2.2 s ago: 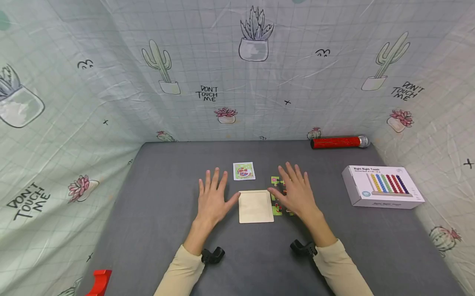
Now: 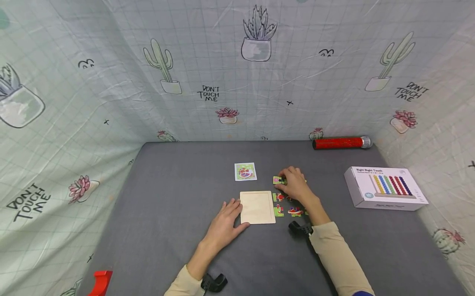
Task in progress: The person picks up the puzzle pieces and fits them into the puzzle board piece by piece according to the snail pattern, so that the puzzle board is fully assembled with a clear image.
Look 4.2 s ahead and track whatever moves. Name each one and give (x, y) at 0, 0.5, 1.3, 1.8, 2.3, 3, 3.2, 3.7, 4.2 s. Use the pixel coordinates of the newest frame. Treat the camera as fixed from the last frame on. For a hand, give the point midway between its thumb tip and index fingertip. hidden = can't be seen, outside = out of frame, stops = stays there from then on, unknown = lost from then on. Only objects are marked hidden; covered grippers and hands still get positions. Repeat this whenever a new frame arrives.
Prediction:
green puzzle corner piece with pink flower: (278, 180) (277, 180) (269, 185) (259, 191) (250, 196) stops
right hand: (276, 181) (275, 180) (269, 184) (259, 190) (249, 195) (247, 199) (248, 199) (247, 199) (250, 196)

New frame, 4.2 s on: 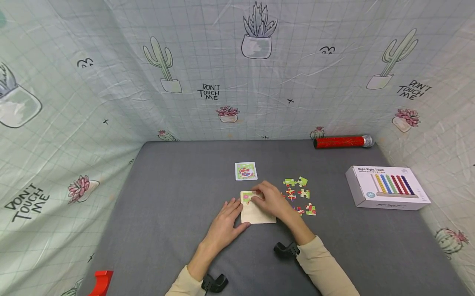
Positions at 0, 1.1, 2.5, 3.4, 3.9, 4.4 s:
green puzzle edge piece with tabs: (290, 182) (290, 182) (289, 181) (288, 180) (280, 183) (268, 190)
right hand: (251, 195) (282, 183) (290, 182) (291, 180) (282, 183) (270, 189)

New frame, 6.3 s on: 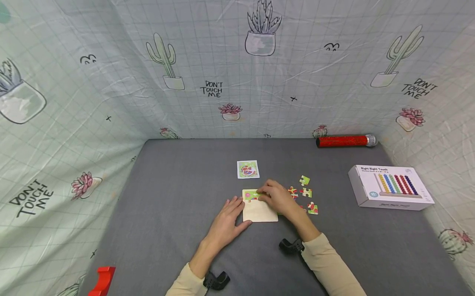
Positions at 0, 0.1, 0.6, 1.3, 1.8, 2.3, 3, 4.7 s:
light green puzzle corner piece: (304, 180) (304, 180) (304, 180) (304, 180) (304, 180) (304, 180) (305, 179) (286, 183)
right hand: (256, 196) (256, 196) (256, 196) (267, 189) (285, 183) (296, 179) (302, 179) (286, 182)

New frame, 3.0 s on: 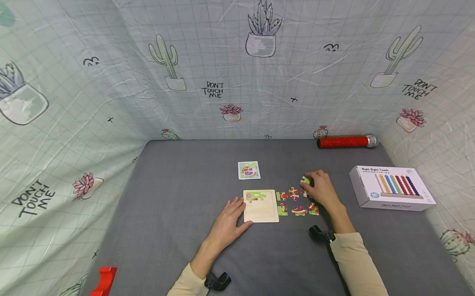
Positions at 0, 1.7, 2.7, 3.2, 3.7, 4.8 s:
light green puzzle corner piece: (306, 180) (287, 183) (271, 193) stops
right hand: (303, 180) (287, 183) (269, 193) (267, 194) (266, 198) (271, 195)

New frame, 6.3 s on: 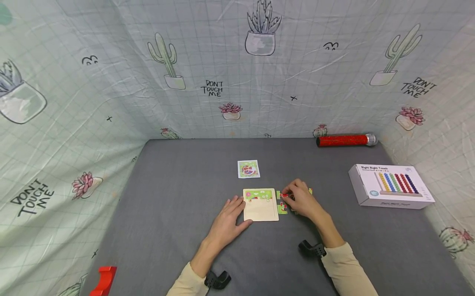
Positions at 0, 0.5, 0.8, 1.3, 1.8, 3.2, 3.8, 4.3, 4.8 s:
green and red puzzle edge piece: (282, 195) (283, 194) (283, 195) (283, 193) (278, 193) (253, 202) stops
right hand: (282, 196) (283, 196) (283, 196) (284, 194) (278, 195) (252, 202) stops

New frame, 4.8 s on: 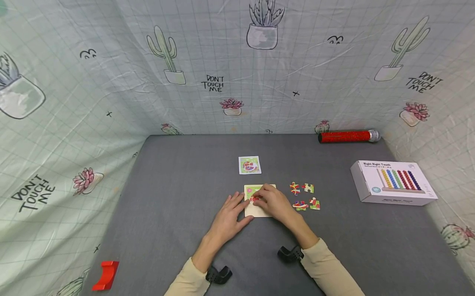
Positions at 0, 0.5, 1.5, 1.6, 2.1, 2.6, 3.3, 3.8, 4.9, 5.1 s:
right hand: (252, 200) (252, 200) (273, 192) (274, 191) (288, 188) (298, 187) stops

